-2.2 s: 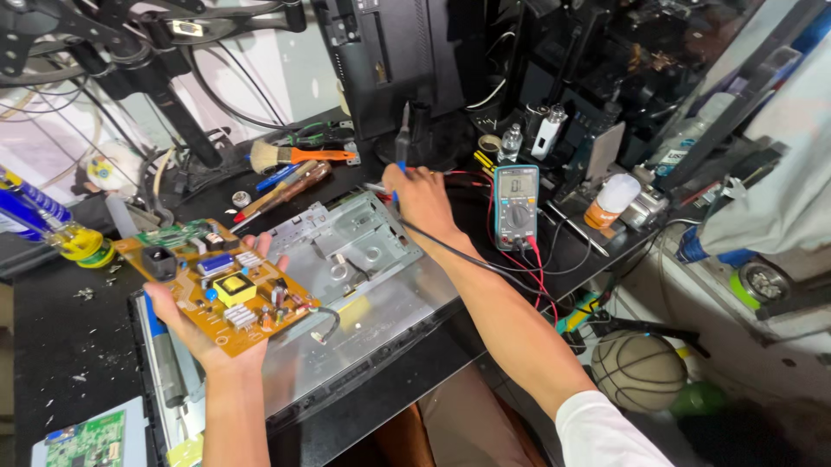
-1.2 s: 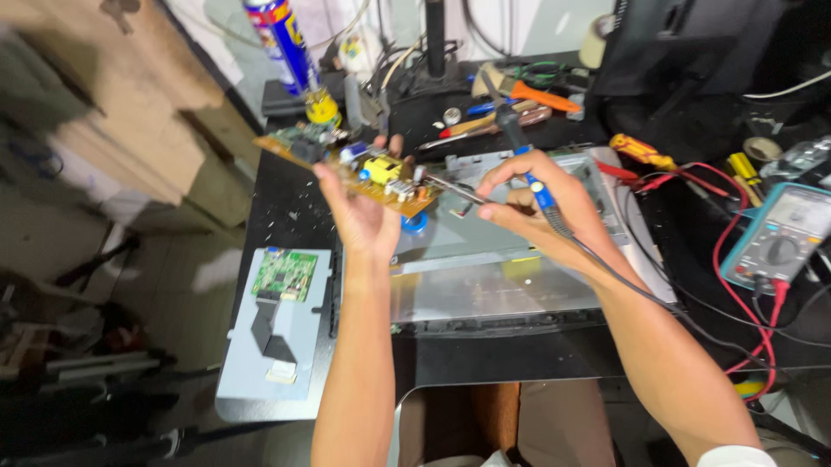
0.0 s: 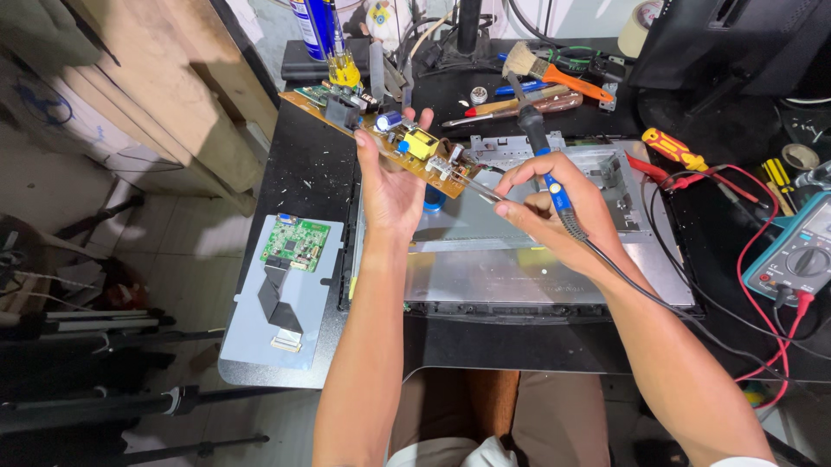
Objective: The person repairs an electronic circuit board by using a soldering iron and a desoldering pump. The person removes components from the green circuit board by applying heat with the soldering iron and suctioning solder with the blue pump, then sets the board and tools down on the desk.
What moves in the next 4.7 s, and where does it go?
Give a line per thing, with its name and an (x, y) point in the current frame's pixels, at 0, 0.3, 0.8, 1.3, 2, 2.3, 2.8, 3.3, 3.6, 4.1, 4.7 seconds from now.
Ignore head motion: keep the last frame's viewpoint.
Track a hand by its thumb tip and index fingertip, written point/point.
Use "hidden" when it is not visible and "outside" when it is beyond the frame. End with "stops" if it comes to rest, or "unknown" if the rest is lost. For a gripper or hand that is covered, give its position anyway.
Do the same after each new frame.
green and tan circuit board: (379, 139) (379, 140) (374, 142) (387, 144) (389, 144) (394, 141) (410, 149) (409, 151) (410, 149) (381, 135) (479, 156)
blue and black soldering iron: (541, 153) (538, 154) (544, 153) (541, 153) (532, 153) (510, 159) (538, 154) (540, 155) (539, 156) (597, 167) (698, 149)
metal tweezers: (487, 193) (485, 194) (490, 194) (495, 193) (486, 192) (481, 180) (496, 168) (496, 170) (493, 170) (567, 161) (644, 152)
left hand: (353, 139)/(390, 114) (353, 139)/(388, 115) (346, 140)/(385, 121) (373, 142)/(383, 119) (399, 143)/(361, 121) (409, 141)/(362, 127) (440, 145)/(376, 149) (439, 145)/(377, 155) (438, 147)/(379, 145) (381, 136)/(378, 122) (467, 157)/(472, 141)
right hand: (503, 209)/(522, 183) (500, 212)/(518, 187) (503, 203)/(522, 187) (495, 202)/(513, 192) (494, 203)/(501, 199) (498, 213)/(501, 201) (505, 186)/(521, 184) (500, 185)/(524, 187) (500, 185)/(527, 183) (569, 176)/(585, 167) (650, 167)/(675, 151)

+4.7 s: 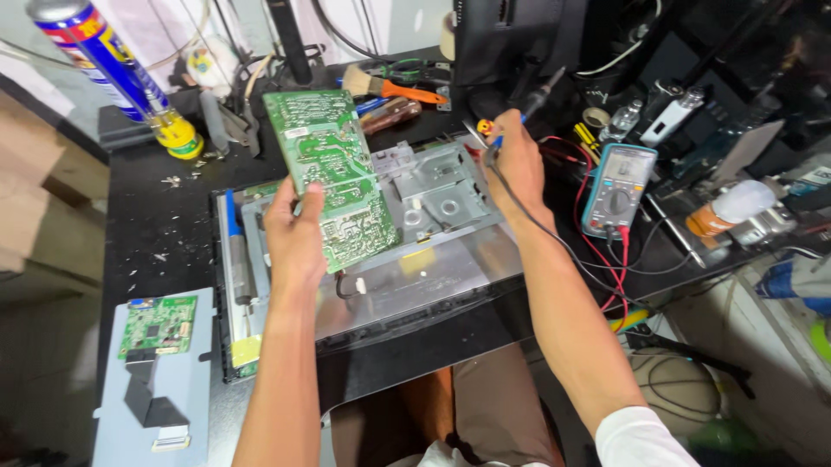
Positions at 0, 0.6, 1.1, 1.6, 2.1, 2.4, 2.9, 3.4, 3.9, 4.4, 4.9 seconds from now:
green and tan circuit board: (330, 178) (347, 182) (368, 184) (364, 185) (363, 184) (359, 178) (303, 136) (290, 143) (300, 145) (311, 146) (322, 151)
blue and black soldering iron: (515, 123) (504, 114) (450, 136) (424, 153) (418, 159) (424, 148) (416, 158) (433, 138) (435, 139) (441, 140) (452, 136)
left hand: (317, 183)/(319, 166) (315, 188)/(323, 181) (332, 196)/(331, 181) (366, 207)/(306, 173) (391, 222)/(313, 167) (373, 203)/(290, 162) (337, 188)/(228, 165) (340, 186)/(301, 159) (348, 190)/(308, 164) (360, 193)/(328, 169) (367, 196)/(356, 177)
right hand: (487, 148)/(499, 130) (465, 135)/(484, 128) (437, 151)/(433, 133) (398, 200)/(411, 162) (398, 212)/(407, 169) (394, 204)/(408, 160) (391, 200)/(411, 168) (411, 176)/(435, 150) (409, 180)/(433, 150) (408, 176)/(435, 151) (409, 171)/(443, 144)

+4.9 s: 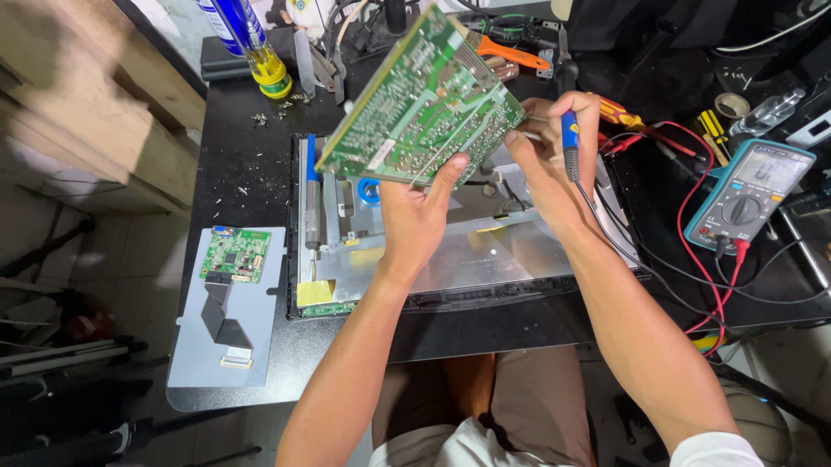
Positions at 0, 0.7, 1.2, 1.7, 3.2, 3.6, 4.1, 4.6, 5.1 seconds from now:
green and tan circuit board: (422, 104) (442, 126) (359, 91) (362, 105) stops
blue and black soldering iron: (567, 106) (568, 106) (586, 95) (586, 109) (549, 128) stops
left hand: (462, 160)/(453, 137) (471, 166)/(463, 145) (364, 123)/(351, 100) (343, 114)/(337, 91) (342, 117)/(339, 95) stops
right hand: (508, 139)/(555, 114) (509, 139)/(556, 112) (628, 126)/(580, 87) (592, 108)/(565, 101) (554, 119)/(534, 125) (557, 114)/(538, 119) stops

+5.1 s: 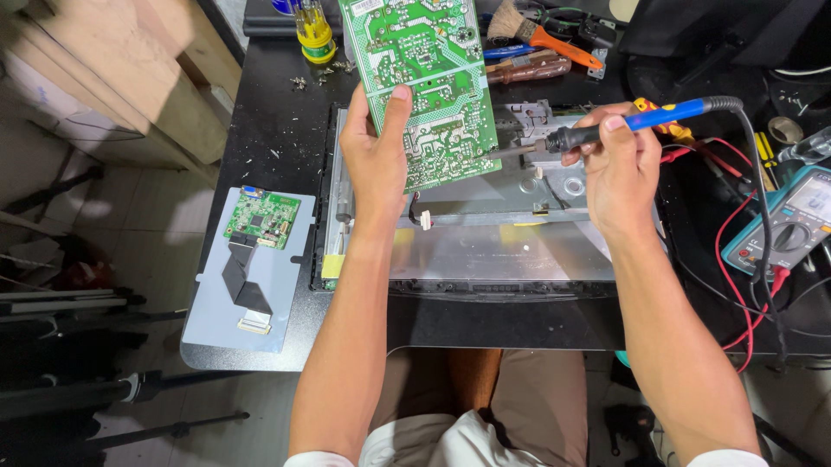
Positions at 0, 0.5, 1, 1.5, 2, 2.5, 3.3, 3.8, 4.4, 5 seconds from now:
green and tan circuit board: (421, 80) (421, 82) (427, 84) (430, 85) (430, 85) (431, 83) (430, 85) (432, 86) (440, 90) (427, 85)
left hand: (401, 89)/(400, 68) (405, 91)/(403, 70) (413, 94)/(411, 74) (414, 95)/(413, 77) (414, 95)/(414, 78) (414, 94)/(413, 76) (414, 95)/(413, 77) (414, 97)/(415, 79) (421, 98)/(423, 78) (410, 98)/(411, 81)
right hand: (616, 117)/(596, 124) (620, 117)/(599, 121) (614, 119)/(592, 126) (610, 121)/(591, 126) (609, 121)/(589, 127) (611, 121)/(591, 130) (610, 123)/(592, 127) (609, 123)/(592, 129) (611, 123)/(590, 134) (633, 111)/(602, 119)

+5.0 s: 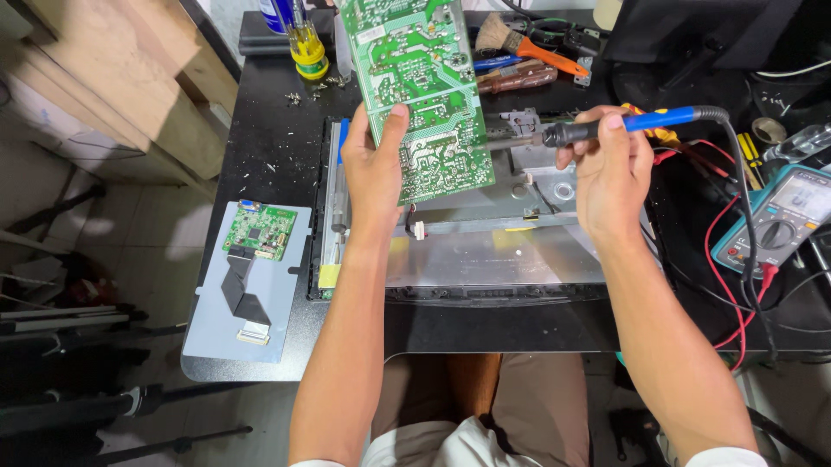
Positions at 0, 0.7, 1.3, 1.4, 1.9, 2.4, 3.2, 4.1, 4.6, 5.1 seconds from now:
green and tan circuit board: (415, 95) (377, 75) (376, 75) (376, 75) (374, 76) (372, 77) (362, 73) stops
blue and black soldering iron: (606, 127) (583, 143) (574, 143) (575, 143) (573, 145) (572, 147) (580, 141) (580, 141) (577, 142) (572, 148)
left hand: (400, 107)/(401, 91) (381, 110)/(348, 91) (383, 109)/(349, 89) (381, 109)/(348, 89) (381, 109)/(347, 89) (381, 107)/(346, 86) (367, 104)/(334, 87) stops
right hand: (615, 116)/(587, 124) (575, 136)/(569, 122) (563, 140)/(561, 125) (562, 140)/(561, 125) (557, 143)/(555, 128) (553, 145)/(550, 128) (570, 141)/(564, 126) (568, 139)/(564, 125) (564, 142)/(560, 127) (558, 145)/(552, 130)

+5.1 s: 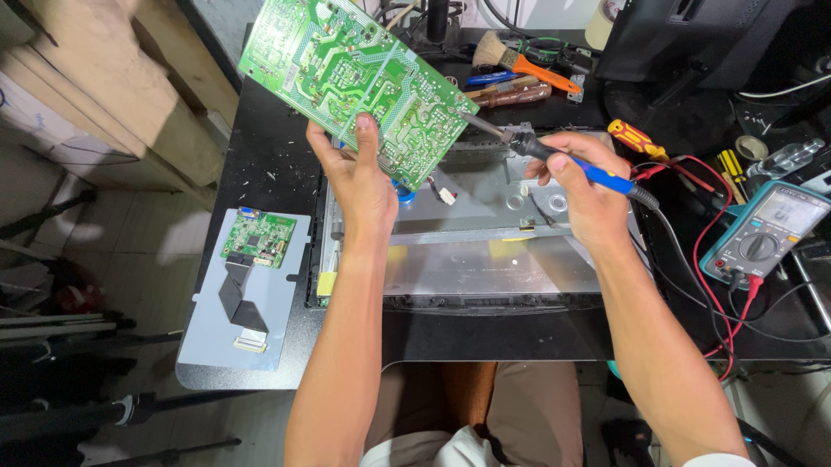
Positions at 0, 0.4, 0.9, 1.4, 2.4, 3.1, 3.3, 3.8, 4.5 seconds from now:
blue and black soldering iron: (566, 162) (565, 164) (567, 168) (561, 168) (552, 170) stops
right hand: (553, 159)/(547, 144) (550, 162)/(542, 146) (550, 166)/(546, 150) (543, 168)/(541, 151) (535, 171)/(531, 154) (533, 171)/(531, 151) (533, 171)/(532, 150) (530, 172)/(528, 152) (529, 172)/(525, 153)

